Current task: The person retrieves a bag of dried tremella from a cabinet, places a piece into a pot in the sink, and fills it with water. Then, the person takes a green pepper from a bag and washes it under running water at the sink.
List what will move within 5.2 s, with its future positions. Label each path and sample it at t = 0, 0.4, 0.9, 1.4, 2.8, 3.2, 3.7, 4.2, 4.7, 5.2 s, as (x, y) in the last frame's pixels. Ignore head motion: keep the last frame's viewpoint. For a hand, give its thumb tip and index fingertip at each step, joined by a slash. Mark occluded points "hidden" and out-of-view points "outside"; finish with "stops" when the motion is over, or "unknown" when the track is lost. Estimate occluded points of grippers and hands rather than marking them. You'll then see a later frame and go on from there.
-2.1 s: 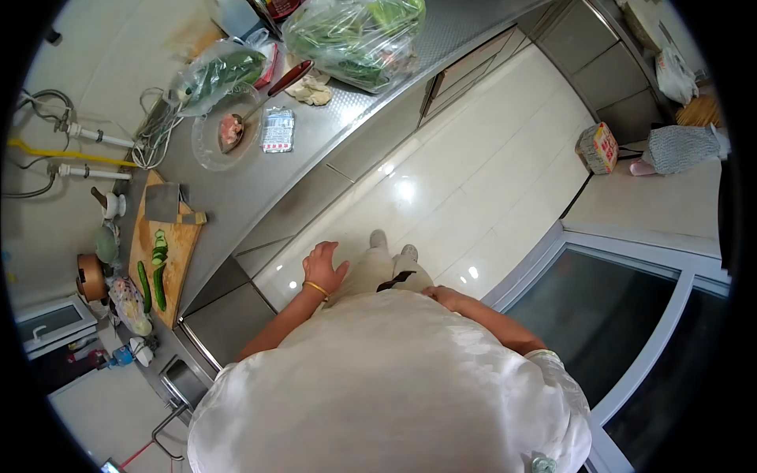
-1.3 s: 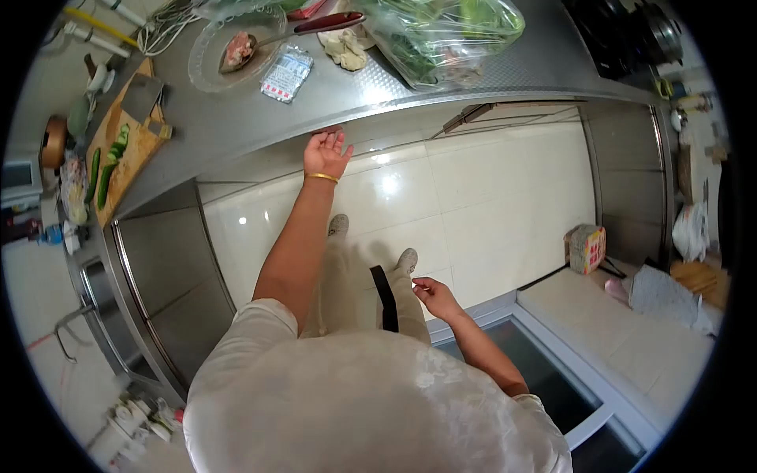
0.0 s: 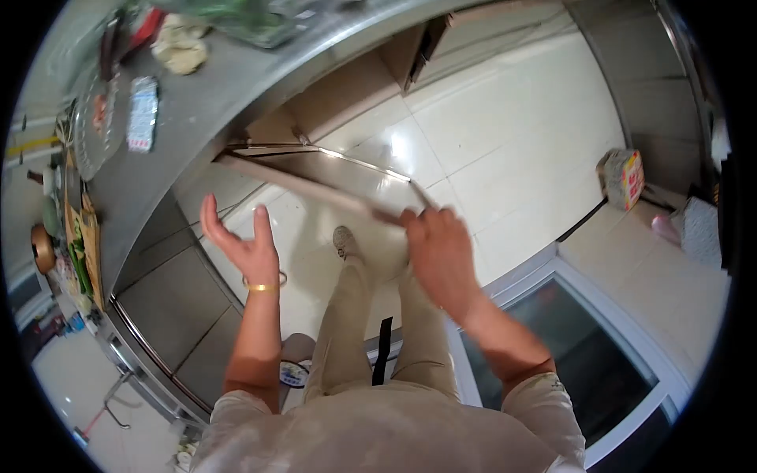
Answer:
metal cabinet door: (325, 181) (367, 213) (386, 185) (353, 156) (104, 250) (104, 250) hidden hidden hidden hidden
white plastic bag with green print: hidden (302, 62) (302, 62) (326, 34) (206, 263) (88, 328) (79, 255) (74, 277) (62, 291) (64, 289)
red-handled spatula holding raw meat: (104, 85) (104, 85) (104, 85) (104, 85) (104, 85) (104, 85) (100, 107) (54, 149) (75, 163) (49, 186)
left hand: (260, 207)/(210, 197) (285, 234)/(247, 205) (276, 239)/(251, 198) (272, 240)/(240, 196) (193, 265)/(188, 237) (82, 340)/(65, 319) (64, 289)/(64, 282) (65, 312)/(65, 307) (64, 312)/(59, 303) (59, 312)/(55, 301)
right hand: (417, 239)/(412, 217) (328, 325)/(327, 302) (320, 217)/(328, 183) (355, 59)/(360, 49) (176, 356)/(170, 345) (72, 320)/(66, 316) (108, 87)/(108, 61) (45, 159)/(50, 136) (88, 203)/(87, 180) (55, 235)/(55, 207)

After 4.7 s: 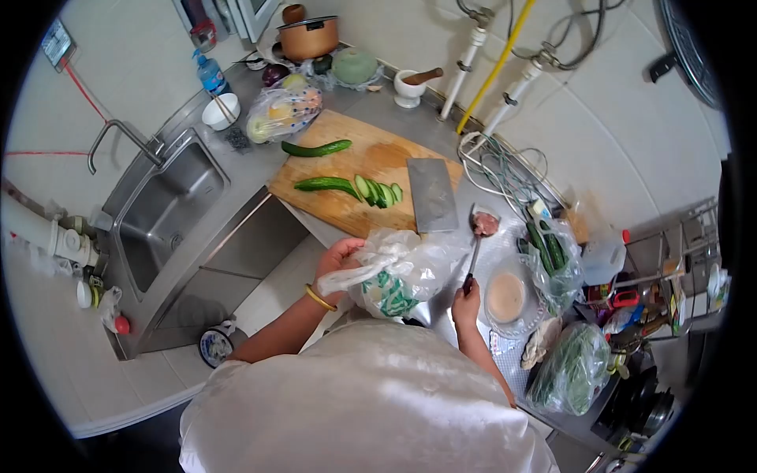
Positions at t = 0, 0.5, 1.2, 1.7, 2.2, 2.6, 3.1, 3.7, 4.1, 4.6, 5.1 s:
white plastic bag with green print: (396, 272) (398, 267) (337, 232) (184, 194) (162, 203) (148, 211) (110, 261) (111, 288) (109, 279) (120, 320) (145, 376)
red-handled spatula holding raw meat: (479, 242) (497, 271) (512, 319) hidden hidden hidden hidden hidden hidden hidden hidden
copper-colored pot with black interior: (309, 38) (309, 38) (309, 38) (309, 38) (299, 35) (265, 47) (162, 193) (165, 197) (169, 211) stops
left hand: (363, 264)/(365, 243) (360, 249)/(367, 232) (276, 224)/(285, 207) (151, 195)/(155, 194) (133, 210)/(136, 207) (115, 228)/(118, 226) (96, 286)/(97, 282) (106, 315)/(104, 310) (98, 309)/(99, 306) (102, 347)/(104, 343) (130, 401)/(132, 397)
right hand: (460, 290)/(473, 279) (487, 338)/(497, 323) (527, 325)/(533, 310) (282, 53)/(301, 38) (296, 45)/(307, 36) (275, 67)/(277, 54) (160, 181)/(160, 167) (154, 202)/(157, 193) (171, 206)/(170, 196) (166, 247)/(163, 248) (168, 254)/(168, 253)

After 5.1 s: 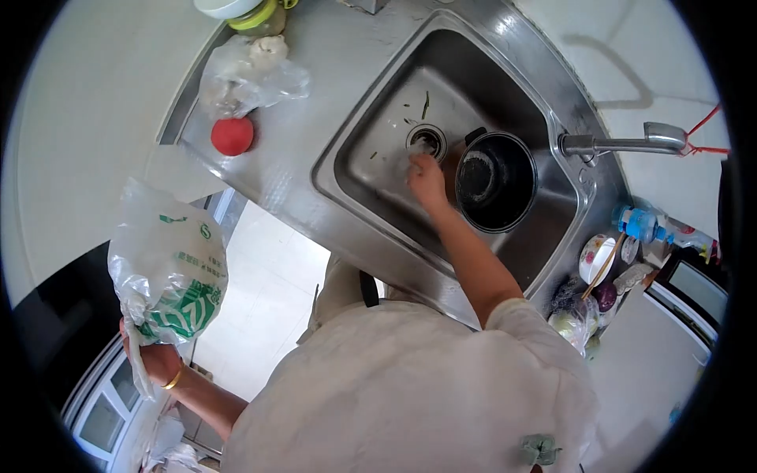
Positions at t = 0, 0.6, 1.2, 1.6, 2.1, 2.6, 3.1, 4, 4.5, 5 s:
white plastic bag with green print: (169, 266) (171, 275) (187, 268) (184, 267) (184, 282) (209, 305) (214, 304) (192, 282) (191, 282) (197, 285)
metal sink strainer basket: (426, 142) (426, 142) (425, 140) (422, 151) (290, 208) (239, 170) (270, 165) (225, 214) (379, 138) (416, 138)
small translucent scrap of waste: (420, 149) (225, 192) hidden hidden hidden hidden hidden hidden hidden hidden
left hand: (125, 338)/(125, 315) (139, 339)/(139, 325) (140, 329)/(144, 311) (143, 330)/(145, 313) (154, 330)/(154, 321) (195, 337)/(192, 334) (200, 337)/(198, 333) (177, 323)/(175, 316) (165, 324)/(166, 315) (163, 330)/(165, 324)
right hand: (413, 167)/(413, 157) (250, 222)/(245, 214) (407, 152)/(419, 145) (408, 164)/(423, 160) (286, 230)/(303, 190) (241, 179)/(239, 156) (277, 181)/(272, 165) (232, 233)/(231, 196) (368, 157)/(390, 152) (402, 152)/(413, 160)

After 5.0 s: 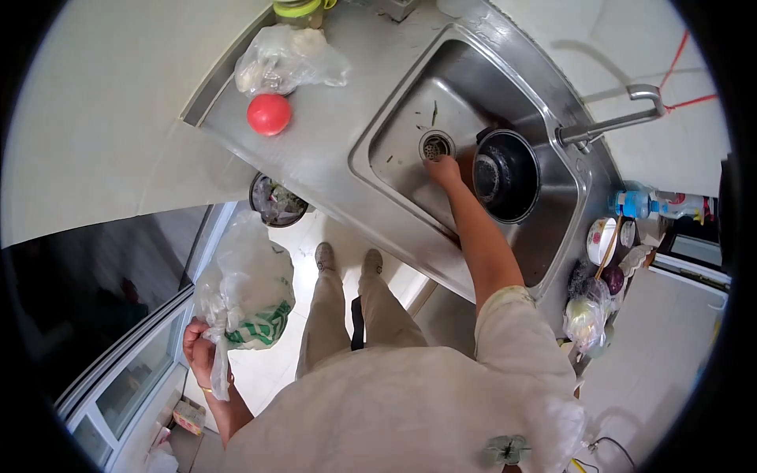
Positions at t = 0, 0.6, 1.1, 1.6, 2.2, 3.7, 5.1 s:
white plastic bag with green print: (245, 287) (452, 301) (433, 282) (432, 268) (431, 310) (432, 291) (476, 330)
left hand: (204, 337)/(207, 331) (349, 346)/(359, 314) (373, 246)/(386, 226) (417, 265)/(430, 241) (387, 253)/(401, 236) (318, 253)/(320, 243) (299, 323)/(292, 311)
right hand: (425, 159)/(435, 167) (528, 332)/(555, 299) (463, 277)/(473, 270) (445, 271)/(452, 261) (543, 351)/(532, 351) (541, 283)/(534, 270) (561, 344)/(569, 335)

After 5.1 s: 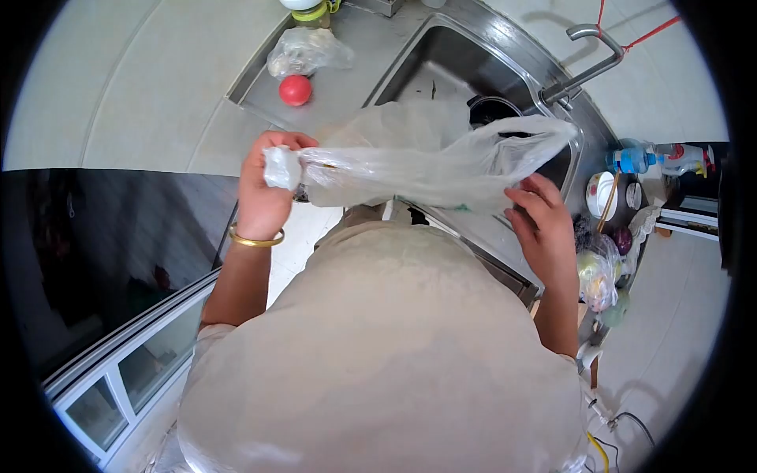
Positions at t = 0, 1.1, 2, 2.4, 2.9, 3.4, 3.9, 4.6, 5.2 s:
white plastic bag with green print: (414, 163) (390, 165) (395, 180) (392, 165) (406, 137) (399, 137) (390, 151) (460, 142) (442, 170)
yellow piece of dried tremella: hidden (336, 190) (349, 189) (361, 186) (339, 178) (324, 199) (431, 227) (455, 226) (673, 198)
left hand: (302, 162)/(298, 146) (303, 200)/(310, 124) (304, 207)/(323, 125) (314, 194)/(326, 93) (310, 177)/(352, 104) (307, 177)/(333, 86) (301, 190)/(351, 121) (349, 191)/(391, 94) (343, 217)/(376, 105)
right hand: (516, 212)/(514, 193) (451, 206)/(447, 146) (411, 198)/(412, 190) (387, 185)/(378, 160) (382, 152)/(385, 138) (346, 200)/(343, 176) (455, 225)/(451, 178) (520, 237)/(528, 169) (673, 240)/(675, 191)

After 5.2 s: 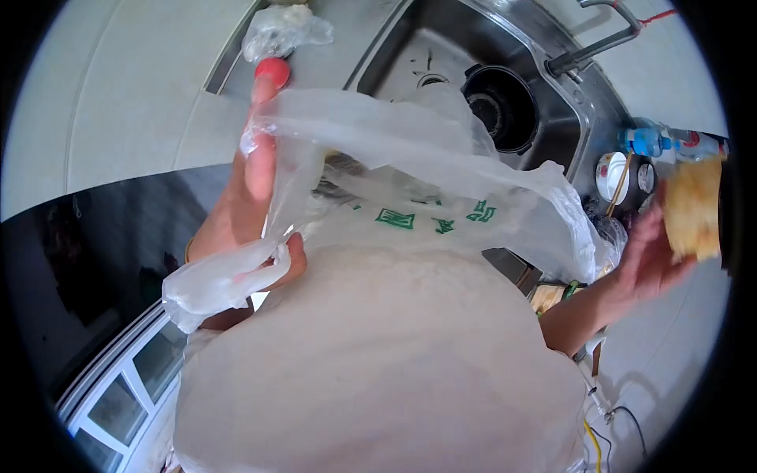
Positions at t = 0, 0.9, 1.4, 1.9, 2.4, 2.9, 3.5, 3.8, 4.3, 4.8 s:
white plastic bag with green print: (396, 183) (407, 170) (210, 155) (221, 165) (317, 187) (351, 149) (248, 222) (309, 190) (359, 171) (396, 184)
copper-colored pot with black interior: (499, 108) (499, 108) (496, 100) (478, 83) stops
yellow piece of dried tremella: (693, 209) (460, 80) stops
left hand: (291, 236)/(282, 123) (213, 247)/(105, 141) (107, 286)/(30, 236) (123, 289)/(60, 260) (142, 292)/(82, 261) (153, 255)/(87, 219) (166, 272)/(24, 145) (242, 235)/(142, 90) (293, 231)/(283, 110) (297, 218)/(281, 131)
right hand: (688, 263)/(696, 202) (557, 131)/(562, 127) (501, 132)/(512, 134) (578, 78)/(585, 68) (578, 63)/(580, 64) (519, 133)/(523, 123) (454, 120)/(457, 110) (648, 186)/(633, 135) (394, 178)/(384, 163) (485, 181)/(482, 165)

